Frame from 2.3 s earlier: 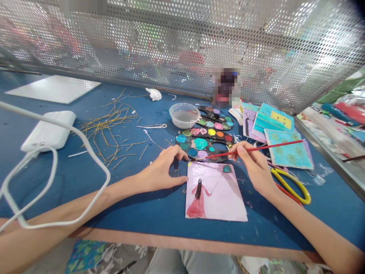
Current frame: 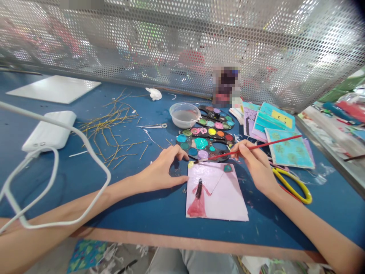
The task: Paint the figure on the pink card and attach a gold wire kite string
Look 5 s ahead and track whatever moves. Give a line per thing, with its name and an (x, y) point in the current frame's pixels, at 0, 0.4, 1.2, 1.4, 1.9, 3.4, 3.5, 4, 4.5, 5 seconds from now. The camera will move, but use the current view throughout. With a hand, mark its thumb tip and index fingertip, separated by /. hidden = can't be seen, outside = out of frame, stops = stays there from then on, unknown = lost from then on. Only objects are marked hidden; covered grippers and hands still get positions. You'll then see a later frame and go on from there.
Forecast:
red paintbrush: (247, 148) (248, 149) (244, 152) (244, 152) (247, 150) (251, 143) (240, 147) (240, 149) (243, 145) (238, 145)
right hand: (239, 144)/(234, 154) (241, 143)/(235, 153) (236, 148)/(230, 157) (236, 147)/(230, 156) (238, 146)/(232, 155) (234, 147)/(229, 148) (231, 148)/(225, 150) (224, 152)/(220, 156) (229, 148)/(225, 152) (226, 148)/(222, 153)

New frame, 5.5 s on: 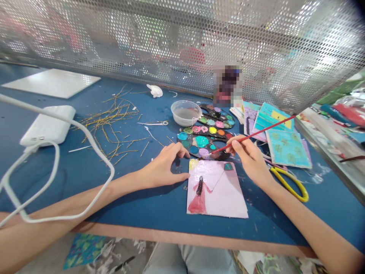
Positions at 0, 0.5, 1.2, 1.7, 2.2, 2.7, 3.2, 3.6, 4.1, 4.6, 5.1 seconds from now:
red paintbrush: (249, 137) (244, 141) (244, 153) (240, 139) (234, 140) (236, 139) (237, 138) (239, 137) (241, 136) (236, 146) (238, 147)
pink card with painted figure: (216, 187) (216, 188) (214, 195) (218, 200) stops
left hand: (189, 174)/(181, 162) (188, 173)/(180, 161) (180, 167)/(178, 159) (180, 172)/(180, 161) (180, 172)/(180, 161) (181, 171)/(180, 161) (181, 171)/(180, 161) (180, 171)/(180, 161) (180, 171)/(180, 161) (187, 187)/(186, 166) (188, 191)/(190, 167)
right hand: (233, 141)/(229, 144) (243, 136)/(240, 142) (243, 150)/(240, 155) (234, 139)/(227, 147) (229, 138)/(223, 146) (230, 138)/(223, 146) (230, 137)/(224, 146) (232, 137)/(226, 145) (233, 138)/(226, 146) (225, 151)/(219, 158) (226, 152)/(220, 160)

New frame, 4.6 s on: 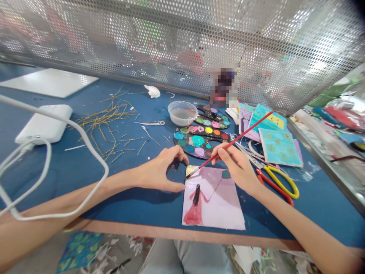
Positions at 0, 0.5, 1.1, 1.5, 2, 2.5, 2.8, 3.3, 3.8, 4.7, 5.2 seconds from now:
red paintbrush: (229, 145) (231, 145) (236, 143) (239, 143) (237, 143) (242, 138) (238, 139) (244, 134) (246, 134) (239, 139) (238, 139)
right hand: (219, 149)/(213, 156) (219, 150)/(214, 158) (221, 151)/(216, 160) (223, 151)/(217, 159) (223, 150)/(217, 159) (228, 143)/(221, 151) (227, 144)/(220, 152) (231, 140)/(223, 147) (231, 140)/(223, 148) (227, 145)/(219, 153) (228, 142)/(220, 150)

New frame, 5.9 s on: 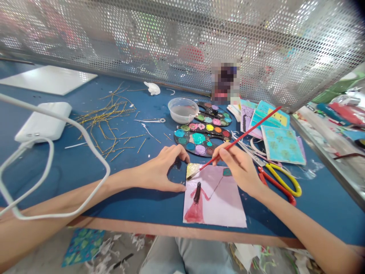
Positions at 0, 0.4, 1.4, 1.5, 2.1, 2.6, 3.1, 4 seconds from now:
red paintbrush: (234, 143) (239, 140) (245, 133) (240, 135) (261, 126) (314, 114) (277, 132) (267, 134)
left hand: (186, 188)/(187, 164) (186, 188)/(187, 164) (185, 187)/(186, 164) (186, 187)/(186, 164) (186, 182)/(185, 162) (166, 129)/(169, 131) (192, 119)/(197, 117) (164, 116)/(159, 120)
right hand: (221, 149)/(215, 157) (224, 147)/(218, 156) (233, 138)/(226, 147) (230, 140)/(223, 149) (245, 130)/(234, 139) (285, 121)/(266, 129) (284, 121)/(287, 128) (274, 123)/(275, 128)

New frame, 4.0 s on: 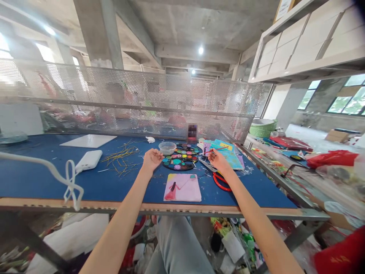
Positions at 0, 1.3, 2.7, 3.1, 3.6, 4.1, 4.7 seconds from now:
left hand: (158, 150)/(155, 152) (161, 151)/(162, 150) (149, 145)/(156, 154) stops
right hand: (211, 147)/(212, 149) (214, 149)/(212, 147) (218, 148)/(218, 149) (217, 147)/(217, 149) (219, 148)/(217, 147) (217, 148)/(218, 149) (222, 149)/(221, 150)

